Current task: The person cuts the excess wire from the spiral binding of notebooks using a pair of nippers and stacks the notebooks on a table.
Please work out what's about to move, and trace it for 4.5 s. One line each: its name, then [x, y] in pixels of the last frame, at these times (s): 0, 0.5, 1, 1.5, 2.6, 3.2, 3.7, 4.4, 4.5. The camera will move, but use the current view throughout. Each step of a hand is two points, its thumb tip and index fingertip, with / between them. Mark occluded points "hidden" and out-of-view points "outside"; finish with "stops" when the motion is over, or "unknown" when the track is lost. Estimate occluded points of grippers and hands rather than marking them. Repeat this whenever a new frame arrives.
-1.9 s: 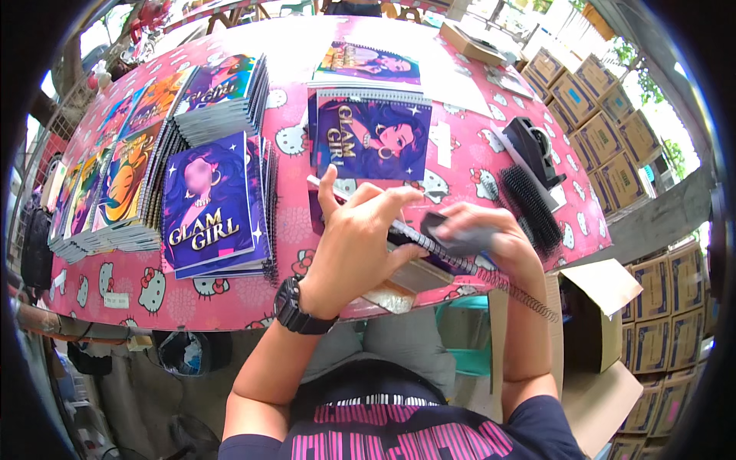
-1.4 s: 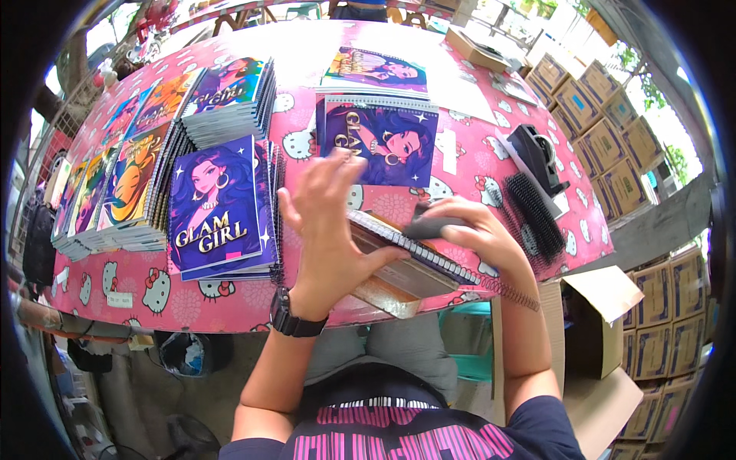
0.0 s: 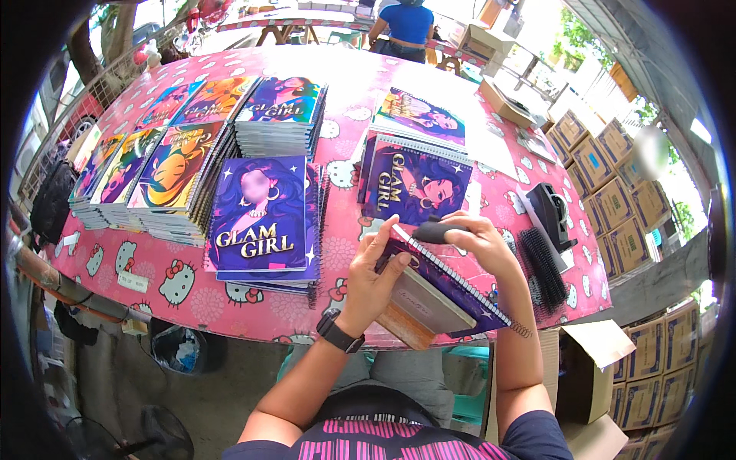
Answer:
purple Glam Girl notebook: [443, 282] [443, 283] [408, 257] [455, 296] [432, 269] [439, 275] [439, 281] [264, 196] [257, 203]
black palm-sized rubber pad: [437, 233] [432, 243] [436, 274] [457, 253] hidden hidden hidden [485, 278] [485, 278]
black spiral coil: [469, 287] [457, 280] [465, 288] [474, 296] [423, 247] [416, 260] [416, 263] [291, 167] [285, 184]
left hand: [409, 256]/[393, 215] [403, 255]/[393, 221] [404, 240]/[400, 218] [394, 252]/[389, 231] [405, 249]/[397, 238] [401, 268]/[394, 254] [402, 268]/[395, 257] [173, 61]/[193, 69] [211, 59]/[220, 72]
right hand: [445, 234]/[438, 234] [432, 250]/[423, 238] [439, 313]/[437, 264] [464, 286]/[460, 234] [436, 287]/[435, 246] [416, 261]/[412, 247] [404, 270]/[419, 256] [525, 251]/[544, 203] [485, 305]/[490, 247]

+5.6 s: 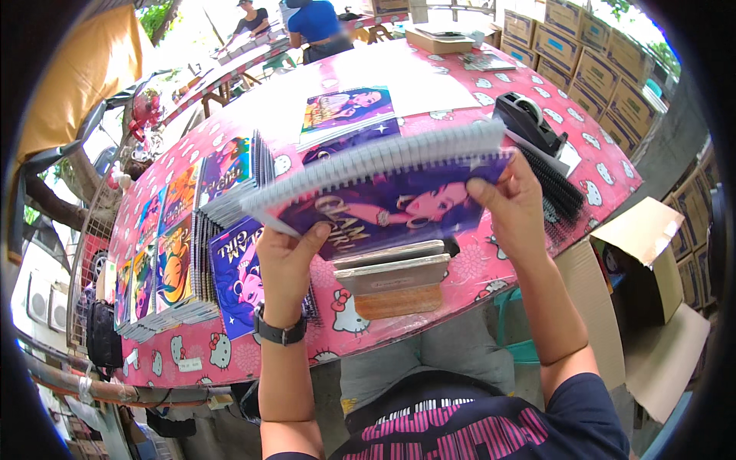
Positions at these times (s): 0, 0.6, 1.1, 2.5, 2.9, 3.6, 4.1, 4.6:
purple Glam Girl notebook: [385, 201] [396, 253] [401, 243] [393, 253] [393, 252] [403, 245] [393, 261] [383, 262]
blue-handled nippers: [464, 266] [464, 266] [503, 234] [417, 319] [410, 303] [520, 256] [493, 267] [493, 267]
black spiral coil: hidden hidden hidden hidden hidden hidden [503, 185] [529, 204]
left hand: [324, 222]/[299, 194] [354, 271]/[307, 228] [389, 243]/[390, 225] [407, 266]/[405, 259] [409, 265]/[407, 259] [406, 238]/[408, 223] [452, 264]/[442, 239] [466, 250]/[457, 233]
right hand: [460, 188]/[466, 166] [440, 277]/[451, 214] [505, 231]/[506, 211] [441, 295]/[442, 291] [433, 282]/[436, 276] [519, 232]/[516, 240] [511, 198]/[517, 190] [522, 175]/[519, 169]

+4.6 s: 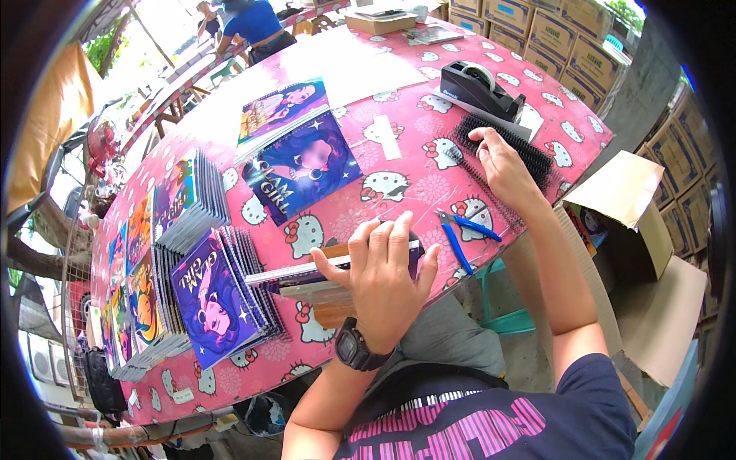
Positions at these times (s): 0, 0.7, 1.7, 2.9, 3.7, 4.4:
purple Glam Girl notebook: [333, 269] [342, 267] [340, 271] [335, 268] [353, 267] [339, 271]
black palm-sized rubber pad: [373, 233] [373, 233] [373, 233] [408, 213] [408, 230] [373, 226]
black spiral coil: [489, 178] [474, 260] [473, 278] [479, 272] [478, 266] [436, 258]
left hand: [420, 243]/[407, 226] [413, 274]/[413, 258] [424, 284]/[428, 268] [423, 270]/[417, 260] [385, 275]/[363, 239] [346, 260]/[250, 235]
right hand: [477, 149]/[473, 143] [449, 255]/[435, 242] [451, 246]/[414, 222] [414, 235]/[402, 202] [420, 232]/[410, 225] [400, 215]/[376, 225]

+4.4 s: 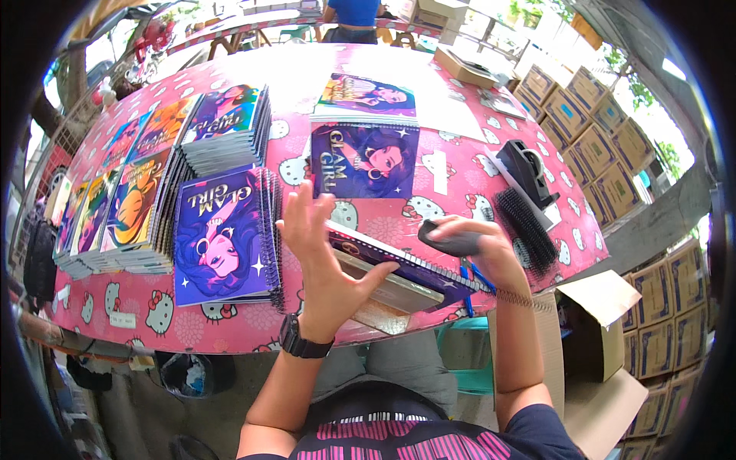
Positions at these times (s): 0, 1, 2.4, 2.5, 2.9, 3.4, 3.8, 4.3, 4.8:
purple Glam Girl notebook: [397, 264] [403, 256] [404, 273] [401, 277] [301, 198] [224, 233] [231, 229] [230, 241] [229, 236]
black palm-sized rubber pad: [451, 239] [417, 228] [430, 197] stops
wooden notebook stand: [389, 297] [389, 297] [389, 297] [389, 297] [389, 297] [402, 237] [412, 230] stops
black spiral coil: [483, 286] [446, 263] [436, 275] [421, 267] [291, 141] hidden hidden hidden hidden
left hand: [397, 258]/[333, 189] [360, 239]/[330, 201] [401, 273]/[394, 258] [400, 268]/[394, 250] [187, 193]/[165, 180] [176, 279]/[170, 261] [173, 272]/[175, 252] [165, 280]/[177, 262] [158, 286]/[175, 260]
right hand: [475, 241]/[438, 239] [413, 220]/[389, 221] [405, 278]/[403, 246] [408, 279]/[402, 247] [492, 275]/[566, 193] [431, 230]/[440, 217] [260, 161]/[262, 157] [270, 163]/[258, 176] [277, 161]/[261, 174]

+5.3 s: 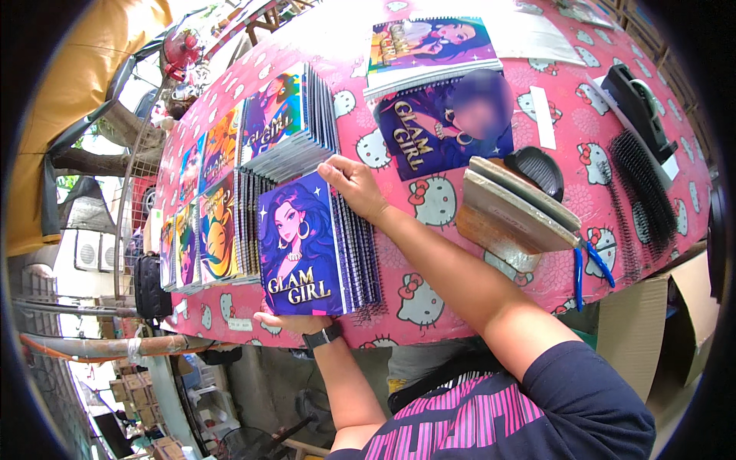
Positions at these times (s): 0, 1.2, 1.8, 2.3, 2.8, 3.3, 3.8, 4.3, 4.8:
purple Glam Girl notebook: [299, 244] [307, 244] [311, 241] [315, 237] [309, 243] [302, 240] stops
purple Glam Girl notebook: [446, 123] [446, 123] [446, 123] [446, 123] [446, 123] [446, 123] [446, 123] [445, 118] [453, 206]
wooden notebook stand: [515, 209] [515, 209] [515, 209] [515, 209] [515, 209] [505, 232] [486, 263] [504, 295] [504, 295]
left hand: [251, 312]/[269, 270] [260, 285]/[283, 263] [257, 238]/[289, 224] [258, 300]/[277, 261] [262, 308]/[277, 269] [251, 297]/[272, 269] [277, 283]/[287, 272] [258, 297]/[253, 276] [406, 239]/[366, 198]
right hand: [319, 167]/[323, 178] [348, 276]/[378, 227] [339, 209]/[370, 180] [357, 148]/[356, 166] [348, 166]/[345, 174] [436, 221]/[442, 149] [506, 209]/[478, 167] [467, 83]/[466, 71] [544, 205]/[555, 160]

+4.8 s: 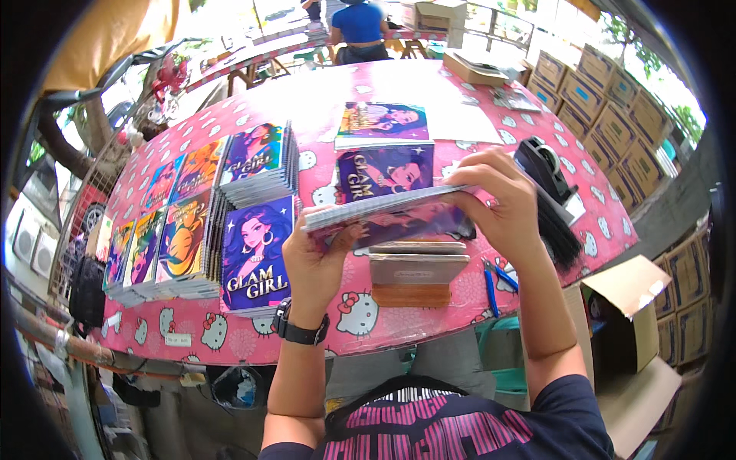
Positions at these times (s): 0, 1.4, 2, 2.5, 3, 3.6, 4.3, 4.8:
purple Glam Girl notebook: [391, 215] [422, 251] [425, 257] [428, 259] [425, 254] [424, 246] stops
blue-handled nippers: [496, 282] [496, 282] [496, 282] [496, 282] [496, 282] [502, 284] [478, 274] [470, 283]
left hand: [358, 235]/[335, 206] [402, 278]/[415, 249] [417, 266]/[414, 257] [425, 260]/[438, 246] [426, 260]/[435, 251] [441, 250]/[437, 240] [443, 252]/[436, 246] [442, 255]/[440, 239]
right hand: [448, 206]/[451, 175] [480, 279]/[473, 258] [466, 272]/[470, 267] [465, 267]/[458, 253] [509, 263]/[512, 251] [492, 302]/[485, 289] [460, 289]/[470, 269] [457, 293]/[462, 281]

